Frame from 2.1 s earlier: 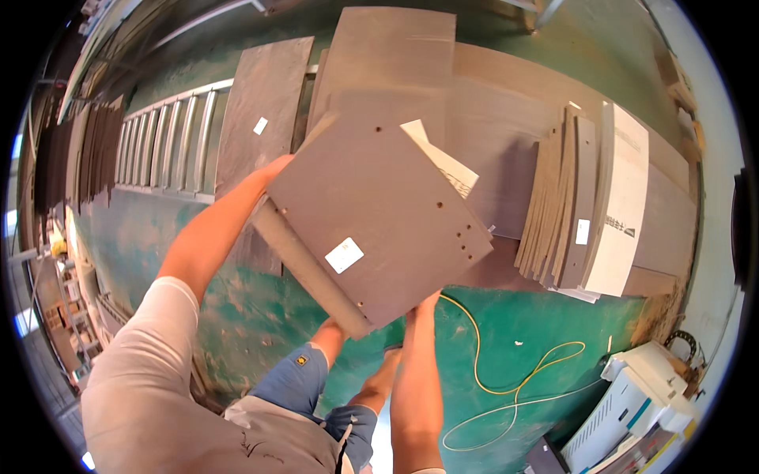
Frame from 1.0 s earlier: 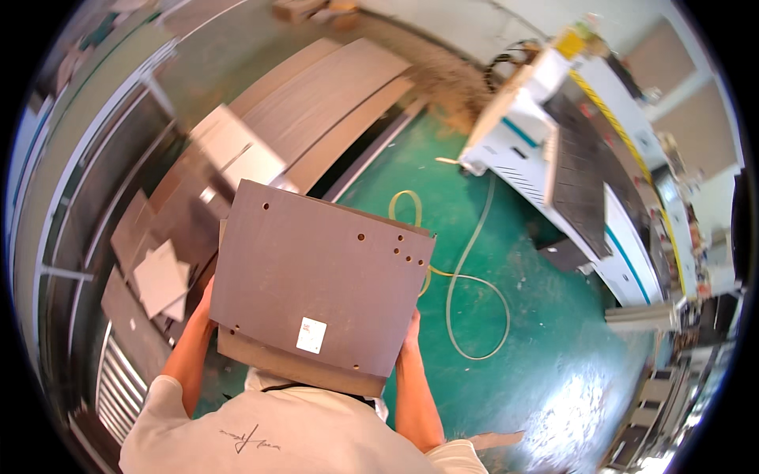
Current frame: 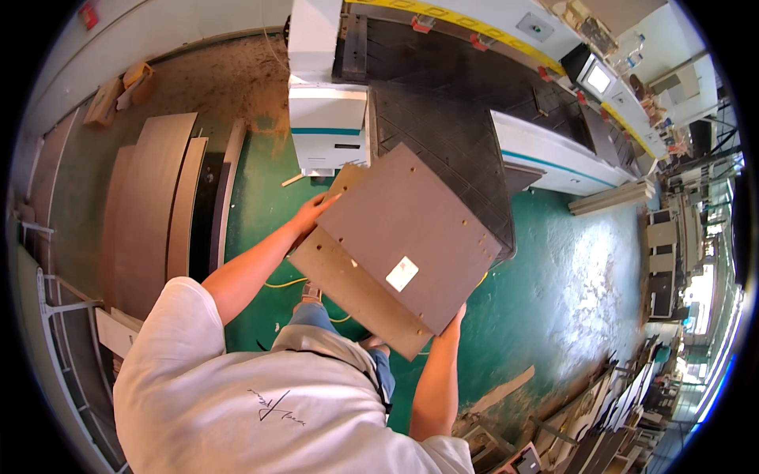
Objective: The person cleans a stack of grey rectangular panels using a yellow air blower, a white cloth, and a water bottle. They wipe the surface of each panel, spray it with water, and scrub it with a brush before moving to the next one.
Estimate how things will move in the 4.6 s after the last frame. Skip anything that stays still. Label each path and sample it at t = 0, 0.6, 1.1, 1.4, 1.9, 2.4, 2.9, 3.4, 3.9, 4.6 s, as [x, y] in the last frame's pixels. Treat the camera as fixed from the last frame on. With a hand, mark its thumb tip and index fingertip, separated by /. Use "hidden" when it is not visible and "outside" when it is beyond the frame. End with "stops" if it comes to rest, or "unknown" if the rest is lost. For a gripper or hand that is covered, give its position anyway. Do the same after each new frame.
grey drilled panel: [408, 237] [443, 182] [502, 172] [505, 138] [486, 102] [475, 95] [473, 93] [476, 105] [476, 109] [475, 111]
stack of grey panels: [370, 270] [409, 232] [398, 202] stops
yellow air blower gun: [483, 278] [496, 247] [513, 204] [519, 169] [491, 120] [555, 162] [538, 142] [504, 136] [496, 98] [509, 95]
left hand: [338, 194]/[337, 195] [390, 167]/[373, 147] [458, 180]/[443, 169] [508, 161]/[499, 147] [486, 142]/[473, 119] [487, 123]/[468, 103] [448, 84]/[440, 73] [437, 91]/[434, 84] [431, 88]/[429, 87] [453, 89]/[450, 82]
right hand: [456, 282]/[445, 280] [512, 243]/[498, 244] [533, 205]/[522, 194] [536, 165]/[528, 160] [513, 125]/[507, 126] [576, 152]/[563, 149] [555, 129]/[549, 136] [526, 120]/[515, 123] [509, 97]/[501, 103] [520, 95]/[512, 102]

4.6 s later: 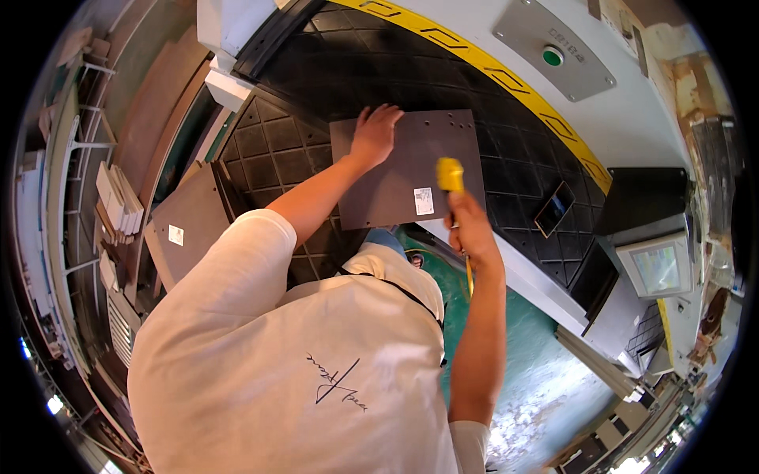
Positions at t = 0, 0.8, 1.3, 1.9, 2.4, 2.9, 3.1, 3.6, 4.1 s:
grey drilled panel: [408, 168] [413, 164] [436, 164] [408, 111] [400, 112] [332, 153] [343, 161] [362, 156] [384, 164]
yellow air blower gun: [451, 177] [445, 235] [504, 295] [442, 214] [473, 236] [487, 183] [481, 130] stops
white sticker with green and blue circles: hidden hidden hidden [343, 102] [336, 110] [278, 195] [307, 212] [324, 207] [341, 208]
left hand: [388, 123]/[394, 110] [384, 190]/[390, 165] [388, 190]/[426, 159] [416, 80]/[389, 68] [409, 89]/[392, 73] [300, 130]/[300, 133] [315, 157]/[315, 155] [327, 158]/[315, 152] [345, 165]/[326, 150]
right hand: [460, 191]/[453, 192] [449, 249]/[437, 241] [499, 300]/[480, 288] [448, 221]/[440, 215] [465, 243]/[452, 250] [477, 201]/[490, 185] [489, 161]/[503, 145] [553, 107]/[552, 94] [580, 1]/[594, 16]

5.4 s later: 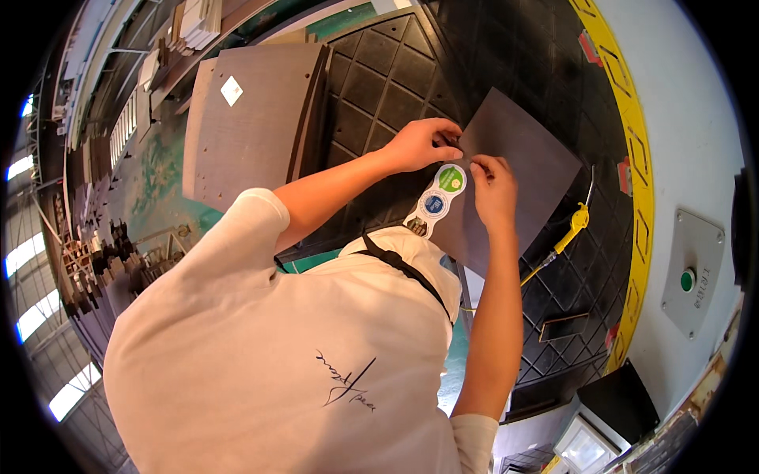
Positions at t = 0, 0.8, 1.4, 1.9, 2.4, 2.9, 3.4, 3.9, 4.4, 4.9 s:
thin metal scraper blade: [466, 161] [466, 164] [461, 165] [460, 170] [459, 168] [457, 168] [457, 171] [460, 175] [463, 172] [474, 161]
left hand: [457, 153]/[456, 141] [439, 85]/[438, 52] [449, 156]/[446, 151] [448, 159]/[445, 153] [445, 162]/[442, 159] [440, 168]/[438, 164] [440, 165]/[438, 161] [445, 165]/[445, 159] [457, 162]/[461, 152] [463, 169]/[456, 184]
right hand: [475, 165]/[475, 160] [477, 165]/[477, 160] [469, 171]/[469, 164] [465, 179]/[466, 170] [467, 178]/[466, 170] [468, 177]/[463, 167] [466, 182]/[461, 170] [467, 189]/[466, 175] [475, 181]/[474, 172] [483, 176]/[484, 168]

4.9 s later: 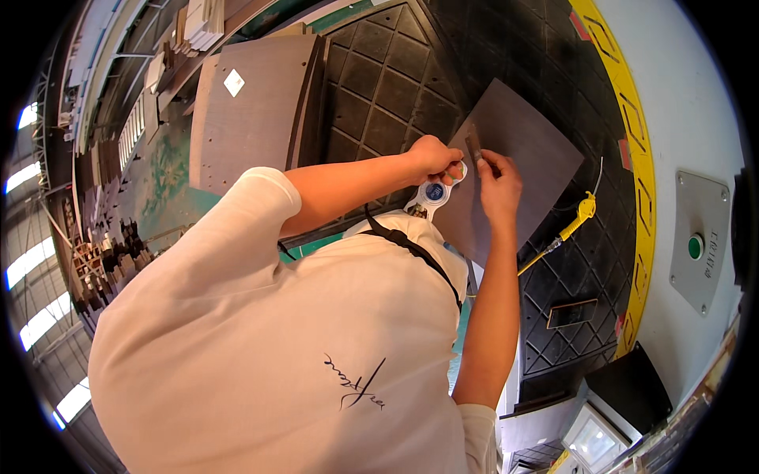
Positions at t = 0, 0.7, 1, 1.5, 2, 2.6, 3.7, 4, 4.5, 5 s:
thin metal scraper blade: [473, 145] [461, 158] [459, 159] [460, 157] [460, 155] [461, 156] [453, 174] [458, 161] stops
white sticker with green and blue circles: [435, 192] [439, 197] [437, 196] [443, 192] [448, 176] [449, 177] [444, 174] [449, 176] stops
left hand: [463, 154]/[458, 169] [457, 161]/[459, 173] [454, 162]/[455, 174] [451, 168]/[452, 178] [457, 162]/[456, 182] [454, 168]/[455, 185] [450, 171]/[453, 185] [449, 172]/[450, 186] [450, 176]/[450, 190] [447, 179]/[450, 192]
right hand: [484, 160]/[484, 152] [472, 170]/[468, 160] [472, 171]/[468, 159] [474, 169]/[471, 161] [472, 166]/[470, 158] [474, 166]/[471, 159] [465, 185]/[463, 174] [472, 171]/[470, 163] stops

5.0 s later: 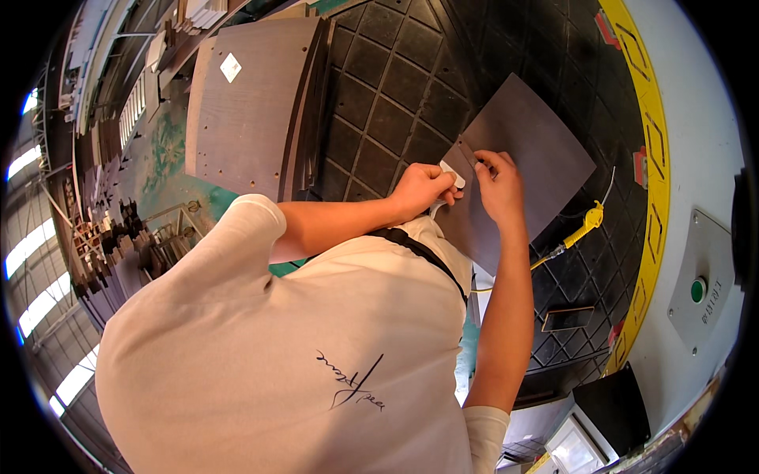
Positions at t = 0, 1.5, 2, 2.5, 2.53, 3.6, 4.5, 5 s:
thin metal scraper blade: [467, 153] [459, 160] [459, 160] [448, 155] [444, 159] [466, 177] [444, 165] [444, 165]
left hand: [453, 175]/[454, 189] [444, 186]/[444, 200] [445, 186]/[443, 199] [445, 187]/[444, 200] [446, 187]/[444, 200] [444, 190]/[441, 204] stops
right hand: [480, 163]/[478, 154] [467, 178]/[465, 164] [465, 180]/[460, 163] [460, 175]/[454, 159] [460, 175]/[454, 160] [478, 189]/[477, 173] [460, 186]/[454, 168] [455, 183]/[451, 167]

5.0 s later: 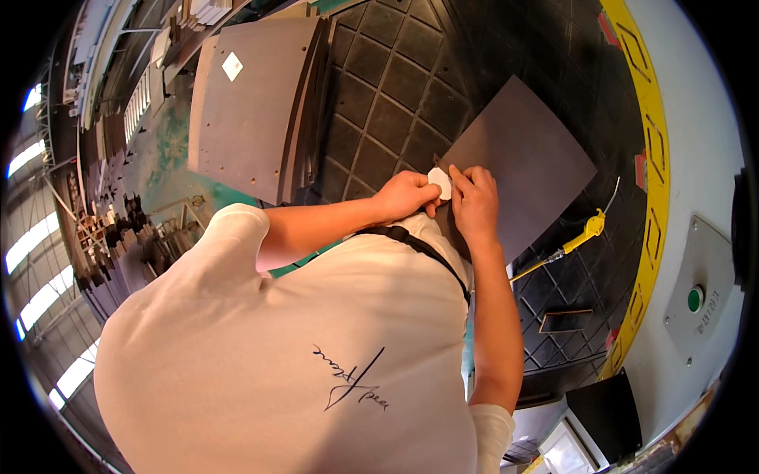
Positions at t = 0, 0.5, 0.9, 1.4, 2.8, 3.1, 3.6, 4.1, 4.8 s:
thin metal scraper blade: [444, 165] [445, 166] [438, 163] [452, 167] [451, 163] [455, 161] [446, 151] [452, 148] [455, 164]
white sticker with green and blue circles: [440, 184] [439, 183] [436, 183] [437, 183] [435, 188] [434, 188] [426, 187] [427, 188] [431, 197]
left hand: [438, 191]/[435, 203] [435, 191]/[434, 204] [435, 190]/[434, 201] [432, 190]/[429, 202] [432, 198]/[427, 212] [427, 197]/[433, 198] [438, 170]/[435, 182] [437, 176]/[441, 187] [443, 192]/[443, 204]
right hand: [455, 183]/[450, 167] [458, 185]/[453, 170] [452, 180]/[447, 165] [463, 180]/[459, 167] [464, 171]/[460, 162] [464, 169]/[459, 160] [460, 161]/[454, 151] [463, 159]/[459, 151] [466, 171]/[463, 164]

